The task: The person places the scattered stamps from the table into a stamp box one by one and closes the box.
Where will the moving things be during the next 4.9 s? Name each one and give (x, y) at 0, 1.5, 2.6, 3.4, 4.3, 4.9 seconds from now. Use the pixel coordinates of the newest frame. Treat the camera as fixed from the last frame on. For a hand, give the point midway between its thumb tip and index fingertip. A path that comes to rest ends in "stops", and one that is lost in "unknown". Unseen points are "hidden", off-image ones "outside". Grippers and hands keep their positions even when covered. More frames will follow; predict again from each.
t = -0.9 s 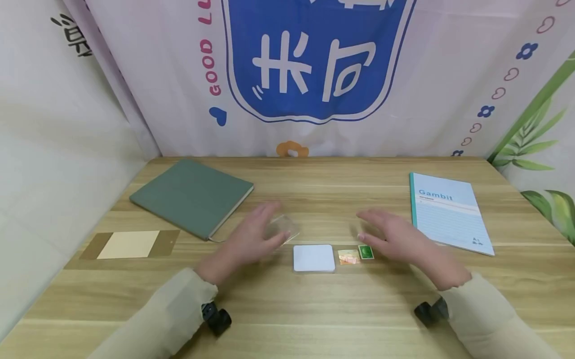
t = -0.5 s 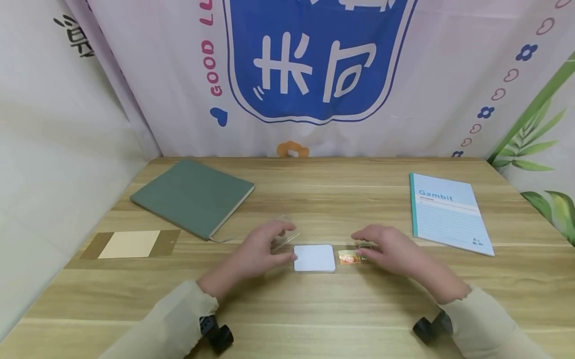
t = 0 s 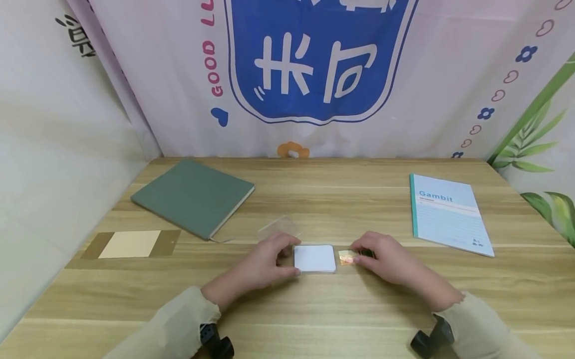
orange and yellow stamp: (349, 257) (348, 257) (349, 254) (329, 252) (312, 257) (308, 257)
right hand: (344, 254) (345, 253) (348, 248) (328, 248) (312, 253) (306, 252)

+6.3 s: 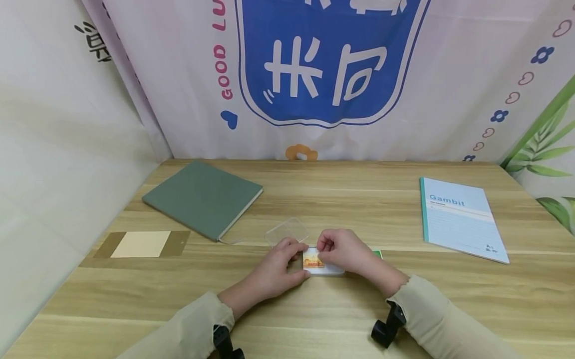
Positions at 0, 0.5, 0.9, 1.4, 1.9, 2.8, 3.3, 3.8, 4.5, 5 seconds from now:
right hand: (312, 254) (314, 244) (331, 237) (349, 240) (358, 246) (365, 252) (366, 253) (367, 252) (368, 250) (364, 249)

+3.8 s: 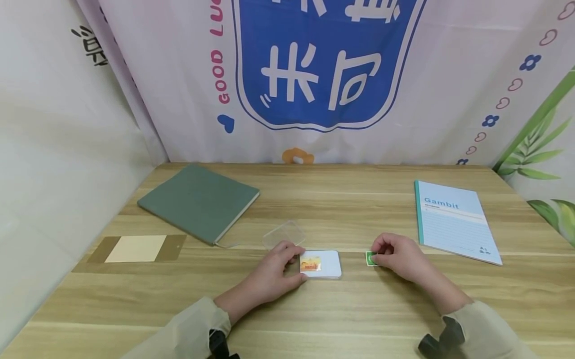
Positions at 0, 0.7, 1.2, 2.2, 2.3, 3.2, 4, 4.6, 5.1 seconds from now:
green stamp: (371, 258) (371, 259) (368, 257) (341, 262) (339, 263) (333, 266) stops
left hand: (298, 264) (298, 265) (297, 266) (298, 265) (298, 265) (298, 265) (298, 265) (298, 260) (271, 240)
right hand: (364, 254) (364, 252) (361, 251) (335, 255) (333, 256) (326, 258) (325, 259) (326, 250) (310, 228)

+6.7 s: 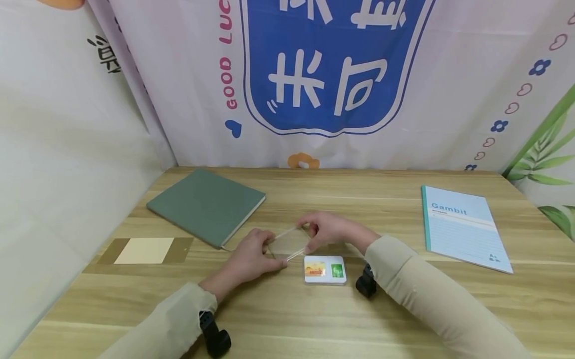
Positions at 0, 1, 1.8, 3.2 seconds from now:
clear plastic box lid: (289, 244) (302, 241) (319, 252) (325, 268)
left hand: (274, 250) (281, 243) (293, 250) (303, 264)
right hand: (293, 239) (308, 240) (323, 252) (329, 270)

